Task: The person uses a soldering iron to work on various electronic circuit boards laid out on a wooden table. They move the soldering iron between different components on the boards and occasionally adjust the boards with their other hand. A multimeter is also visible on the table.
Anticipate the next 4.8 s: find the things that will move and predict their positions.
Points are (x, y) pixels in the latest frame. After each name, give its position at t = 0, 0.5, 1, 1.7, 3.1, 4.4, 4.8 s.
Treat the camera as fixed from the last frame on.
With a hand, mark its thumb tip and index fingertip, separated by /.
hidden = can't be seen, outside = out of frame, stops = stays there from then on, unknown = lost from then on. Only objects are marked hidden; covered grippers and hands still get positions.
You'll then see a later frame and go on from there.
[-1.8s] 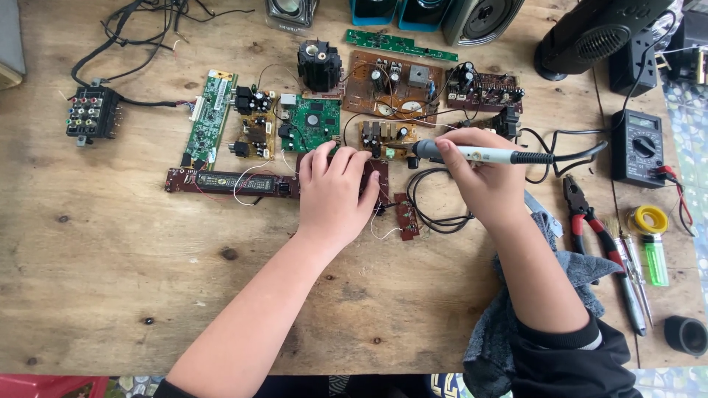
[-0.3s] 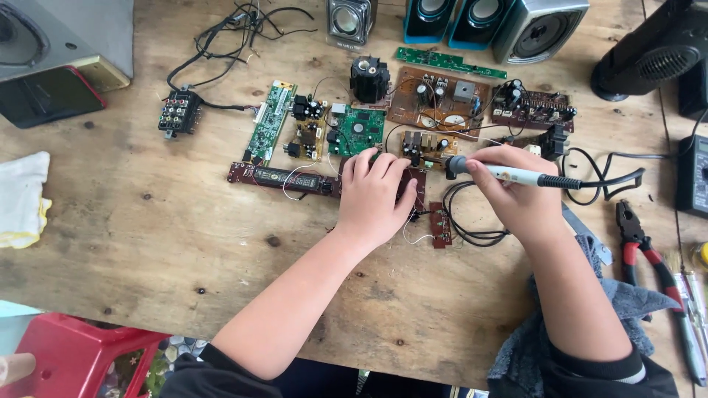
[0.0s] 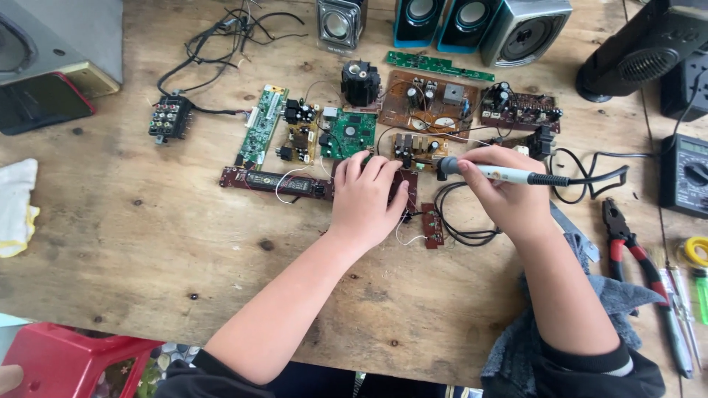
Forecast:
white and grey soldering iron: (490, 171) (490, 171) (493, 167) (495, 167) (521, 163) (505, 165) (505, 165)
left hand: (404, 185)/(399, 167) (402, 185)/(399, 168) (392, 183)/(396, 170) stops
right hand: (459, 160)/(459, 155) (459, 160)/(457, 157) (467, 158)/(463, 155) (467, 156)/(462, 153) (506, 141)/(489, 152) (479, 148)/(476, 152) (477, 148)/(474, 152)

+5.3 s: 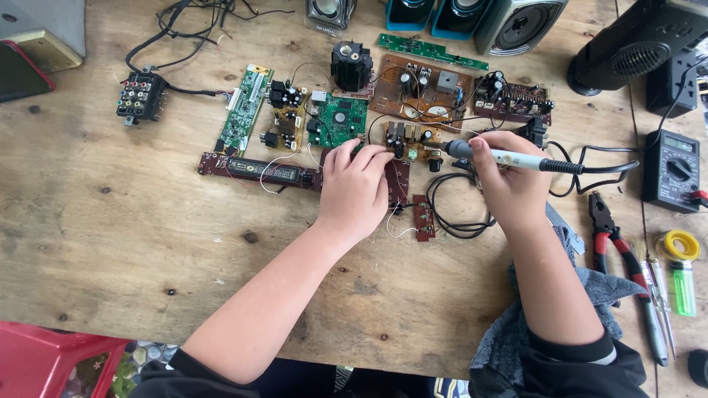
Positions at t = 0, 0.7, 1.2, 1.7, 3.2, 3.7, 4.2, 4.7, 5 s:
white and grey soldering iron: (501, 157) (525, 162) (483, 169) (468, 178) stops
right hand: (475, 139)/(470, 143) (495, 139)/(482, 149) (450, 160)/(441, 163) (436, 173)/(429, 174) (440, 182)/(438, 177) stops

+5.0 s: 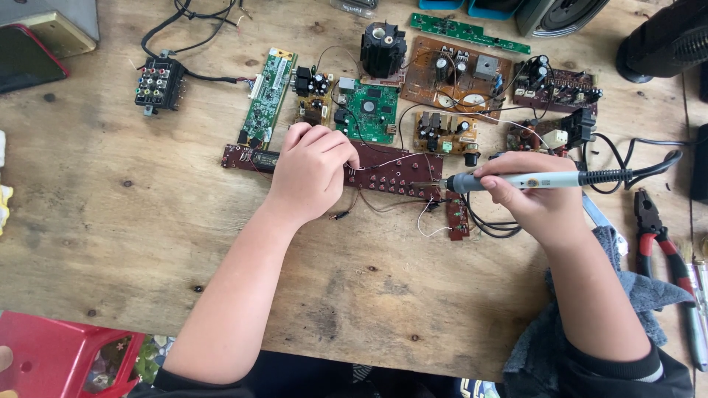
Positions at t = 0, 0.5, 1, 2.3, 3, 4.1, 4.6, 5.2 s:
white and grey soldering iron: (521, 180) (521, 180) (520, 180) (520, 181) (525, 176) (503, 187) (501, 188) (509, 92)
left hand: (333, 158)/(353, 168) (336, 156)/(348, 168) (335, 154)/(347, 169) (338, 155)/(345, 170) (339, 155)/(345, 170) (339, 153)/(348, 161) (337, 155)/(352, 153) (334, 157)/(350, 144)
right hand: (483, 178)/(481, 176) (483, 177)/(480, 174) (482, 178)/(479, 174) (484, 174)/(477, 172) (486, 170)/(477, 170) (466, 181)/(464, 172) (463, 183)/(463, 173) (487, 74)/(465, 92)

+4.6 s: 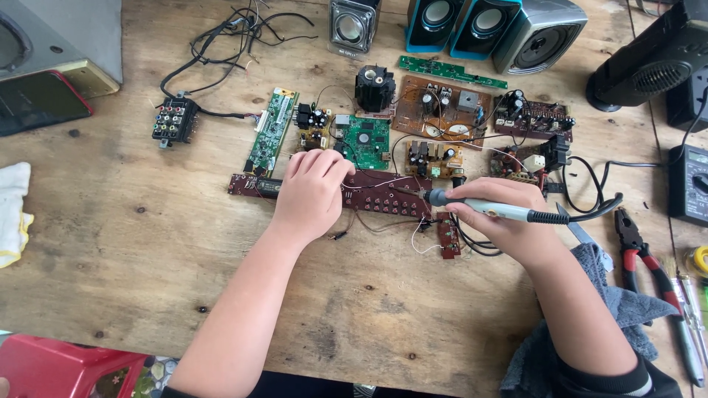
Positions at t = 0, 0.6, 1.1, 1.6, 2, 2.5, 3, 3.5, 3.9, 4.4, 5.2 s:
white and grey soldering iron: (483, 206) (481, 122) (442, 126) (438, 126) (438, 125) (442, 129) (445, 129) (446, 127) (445, 126) (445, 124) (451, 117)
left hand: (335, 180)/(348, 178) (332, 182)/(346, 170) (331, 180)/(346, 168) (331, 181)/(346, 168) (332, 183)/(347, 169) (333, 185)/(350, 173) (332, 183)/(352, 169) (335, 181)/(353, 168) (337, 178)/(352, 160) (345, 173)/(353, 163) (333, 165)/(347, 157)
right hand: (449, 202)/(448, 193) (462, 107)/(445, 122) (420, 111)/(416, 115) (417, 112)/(414, 117) (417, 113)/(415, 117) (419, 118)/(418, 116) (418, 117)/(415, 121) (421, 115)/(416, 119) (425, 114)/(417, 118) (423, 114)/(418, 117) (420, 112)/(417, 109)

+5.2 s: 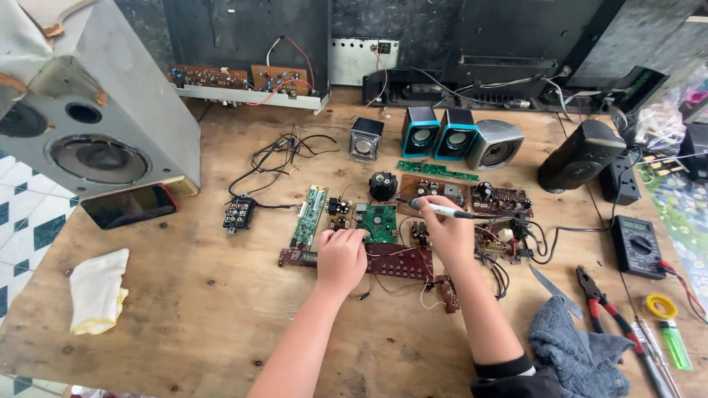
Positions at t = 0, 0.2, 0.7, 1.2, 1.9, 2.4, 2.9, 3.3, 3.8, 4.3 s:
white and grey soldering iron: (438, 209) (440, 209) (397, 225) (393, 229) stops
right hand: (418, 206)/(415, 204) (421, 200)/(416, 203) (380, 220)/(377, 216) (372, 223)/(370, 217) stops

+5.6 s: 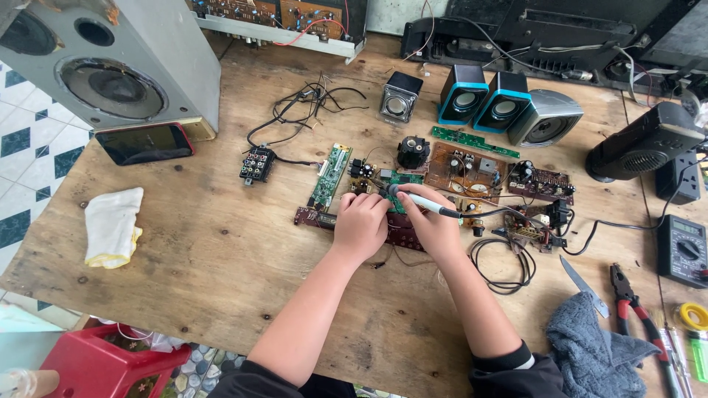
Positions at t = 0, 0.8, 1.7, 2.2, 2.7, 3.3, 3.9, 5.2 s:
white and grey soldering iron: (421, 200) (425, 200) (477, 186) (477, 187) (479, 186) (482, 196) (471, 199) (470, 200)
right hand: (402, 192)/(399, 186) (403, 192)/(400, 187) (456, 177)/(449, 174) (457, 177)/(448, 177) (458, 178)/(449, 178) (460, 193)/(457, 203) (452, 204)/(449, 207) (450, 207)/(447, 208)

